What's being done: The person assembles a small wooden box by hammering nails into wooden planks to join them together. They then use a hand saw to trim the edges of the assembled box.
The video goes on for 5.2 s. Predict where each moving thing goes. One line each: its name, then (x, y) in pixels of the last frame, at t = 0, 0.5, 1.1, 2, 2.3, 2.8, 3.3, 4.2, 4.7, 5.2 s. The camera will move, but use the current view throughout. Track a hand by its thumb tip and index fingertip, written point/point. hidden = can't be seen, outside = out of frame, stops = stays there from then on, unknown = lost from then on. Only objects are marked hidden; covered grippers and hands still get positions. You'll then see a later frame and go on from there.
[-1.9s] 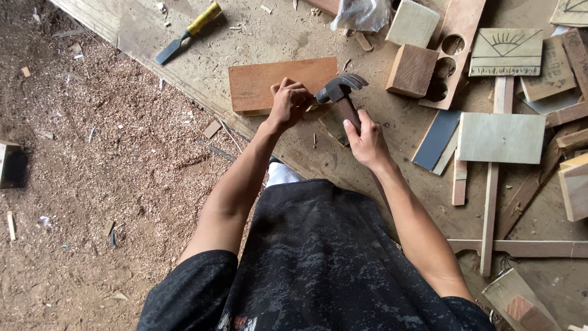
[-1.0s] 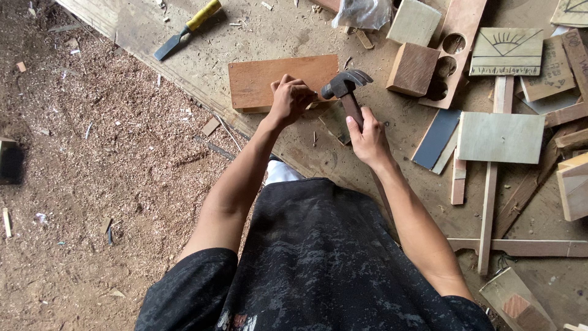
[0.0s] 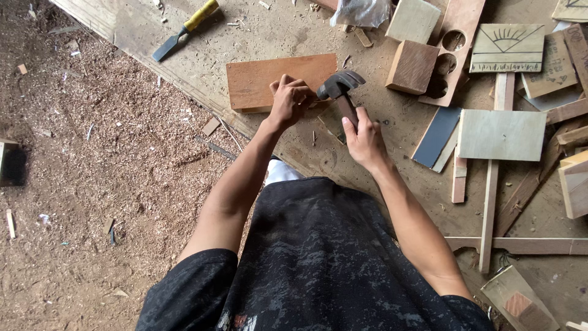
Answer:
claw hammer: (346, 106) (343, 108) (342, 107) (336, 116) (343, 113) (345, 110) (335, 118) (339, 127) (339, 124) (350, 122)
small wooden box: (280, 83) (281, 83) (279, 85) (281, 85) (279, 87) (282, 87) (283, 90) (289, 94) stops
left hand: (313, 100)/(315, 98) (313, 100)/(315, 99) (312, 101)/(314, 98) (310, 106)/(310, 103) (308, 110)/(308, 90) (284, 99)/(303, 77) (296, 104)/(307, 81) (301, 114)/(311, 83) (300, 112)/(312, 83) (295, 108)/(314, 83)
right hand: (346, 118)/(350, 116) (342, 119)/(347, 116) (341, 118)/(345, 116) (336, 127)/(341, 123) (341, 124)/(346, 127) (343, 122)/(351, 124) (335, 127)/(341, 127) (337, 133)/(344, 126) (338, 133)/(344, 128) (345, 129)/(350, 125)

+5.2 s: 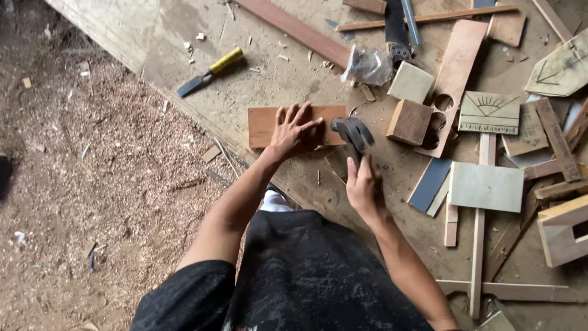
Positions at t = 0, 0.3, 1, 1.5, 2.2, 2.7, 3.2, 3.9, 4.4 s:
claw hammer: (356, 154) (347, 156) (353, 142) (361, 132) (352, 144) (360, 144) (361, 157) (358, 162) (372, 162)
left hand: (301, 139)/(322, 119) (302, 140)/(321, 119) (304, 137)/(319, 119) (317, 136)/(316, 106) (318, 137)/(320, 113) (318, 133)/(318, 109) (318, 133)/(318, 108) (318, 135)/(318, 112) (303, 154)/(312, 108)
right hand: (352, 160)/(356, 157) (346, 163)/(356, 157) (349, 147)/(354, 152) (359, 129)/(368, 151) (347, 146)/(360, 159) (359, 155)/(362, 157) (354, 164)/(360, 164) (355, 169)/(364, 163) (366, 173)/(368, 177)

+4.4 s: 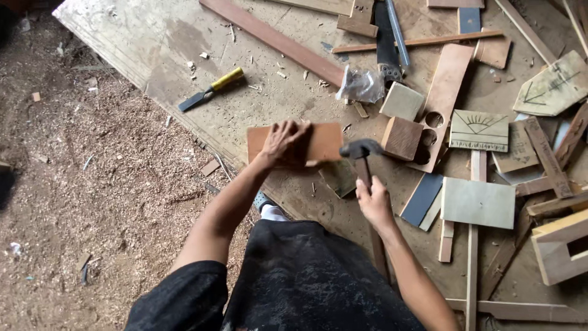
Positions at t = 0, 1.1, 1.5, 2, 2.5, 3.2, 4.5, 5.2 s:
claw hammer: (364, 171) (337, 146) (335, 142) (349, 139) (383, 154) (354, 150) (333, 131) (339, 130)
small wooden box: (294, 144) (288, 137) (286, 138) (289, 140) (282, 139) (293, 137) stops
left hand: (297, 164)/(306, 121) (313, 153)/(290, 112) (311, 153)/(287, 112) (309, 161)/(292, 114) (274, 152)/(280, 107) (299, 127)/(276, 129) (297, 129)/(275, 140) (297, 129)/(276, 140)
right hand: (358, 181)/(360, 186) (335, 154)/(345, 150) (335, 152)/(344, 149) (347, 146)/(355, 153) (381, 160)/(375, 170) (349, 153)/(354, 162) (333, 136)/(340, 140) (333, 136)/(338, 136)

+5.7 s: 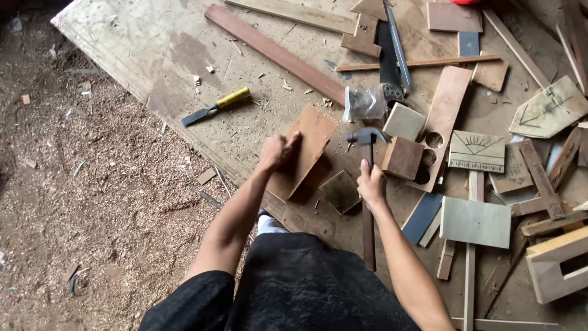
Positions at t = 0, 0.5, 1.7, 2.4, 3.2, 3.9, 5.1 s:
claw hammer: (367, 164) (380, 189) (382, 188) (400, 180) (397, 211) (407, 162) (407, 162)
small wooden box: (300, 153) (311, 143) (305, 144) (315, 146) (318, 131) stops
thick brown wood block: (402, 158) (402, 158) (402, 158) (402, 158) (402, 158) (433, 147) (450, 130)
clear plastic bag of nails: (365, 104) (365, 104) (365, 104) (365, 104) (365, 104) (365, 104) (370, 116)
dark square wood piece: (341, 192) (341, 192) (341, 192) (341, 192) (337, 174) (339, 163) (348, 155)
left hand: (298, 136)/(285, 154) (298, 127)/(292, 144) (313, 154)/(298, 125) (308, 133)/(304, 113) (334, 192)/(333, 165) (341, 190)/(345, 174) (345, 131)/(377, 96)
right hand: (363, 162)/(362, 173) (366, 191)/(369, 198) (371, 195)/(387, 185) (364, 198)/(381, 187) (371, 230)/(379, 229) (423, 157)/(449, 164) (381, 146)/(371, 141)

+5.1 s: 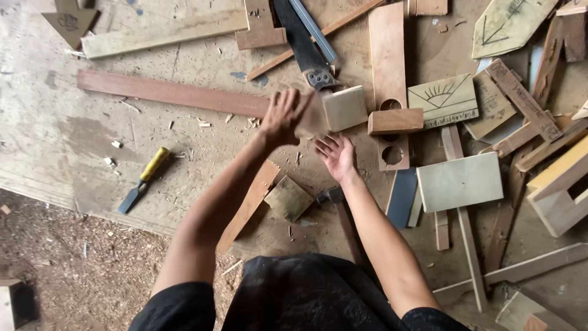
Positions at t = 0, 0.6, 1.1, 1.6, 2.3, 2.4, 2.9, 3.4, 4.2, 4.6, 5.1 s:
small wooden box: (246, 204) (246, 204) (246, 204) (246, 204) (246, 204) (246, 204) (246, 204) (246, 204) (217, 196) (184, 208) (181, 203)
clear plastic bag of nails: (311, 115) (322, 129) (324, 131) (314, 122) (298, 105) stops
left hand: (292, 140)/(307, 89) (300, 135)/(325, 100) (300, 140)/(325, 100) (303, 153)/(302, 97) (320, 171)/(325, 164) (312, 179)/(318, 172) (285, 207)/(286, 202) (284, 202)/(283, 191) (182, 180)/(178, 169) (151, 182)/(151, 171) (148, 203)/(149, 194)
right hand: (341, 136)/(327, 135) (338, 125)/(320, 130) (336, 127)/(321, 136) (342, 139)/(330, 136) (339, 146)/(319, 161) (331, 153)/(310, 168) (298, 177)/(280, 197) (287, 176)/(280, 186) (257, 160)/(255, 157) (213, 155)/(216, 153) (234, 169)/(189, 163)

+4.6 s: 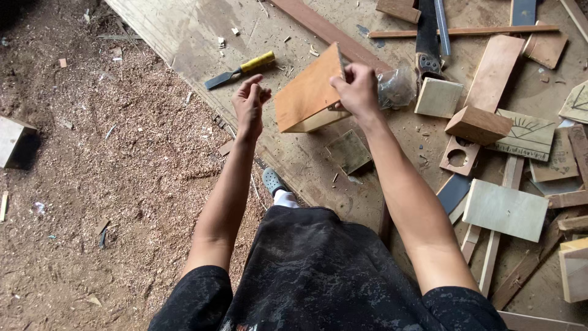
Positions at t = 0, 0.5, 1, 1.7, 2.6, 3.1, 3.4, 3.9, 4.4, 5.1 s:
claw hammer: (385, 225) (385, 225) (385, 225) (385, 225) (385, 225) (385, 225) (395, 189) (402, 192) (407, 171) (438, 156)
small wooden box: (312, 92) (297, 96) (308, 141) (305, 138) (308, 122) (306, 122) (320, 123) (338, 126) (328, 111) (328, 117)
left hand: (257, 81)/(261, 74) (235, 100)/(239, 95) (251, 118)/(255, 112) (268, 129)/(274, 127) (255, 129)/(262, 136) (278, 127)/(275, 128) (300, 122)/(296, 122) (323, 117)/(324, 103) (295, 120)/(294, 127) (335, 135)/(328, 124)
right hand: (335, 78)/(338, 79) (332, 105)/(304, 79) (322, 112)/(321, 101) (316, 149)/(333, 136) (317, 135)/(325, 140) (354, 154)/(369, 145) (383, 178)/(410, 174) (386, 180)/(394, 178) (391, 162)/(391, 164) (409, 156)/(401, 166)

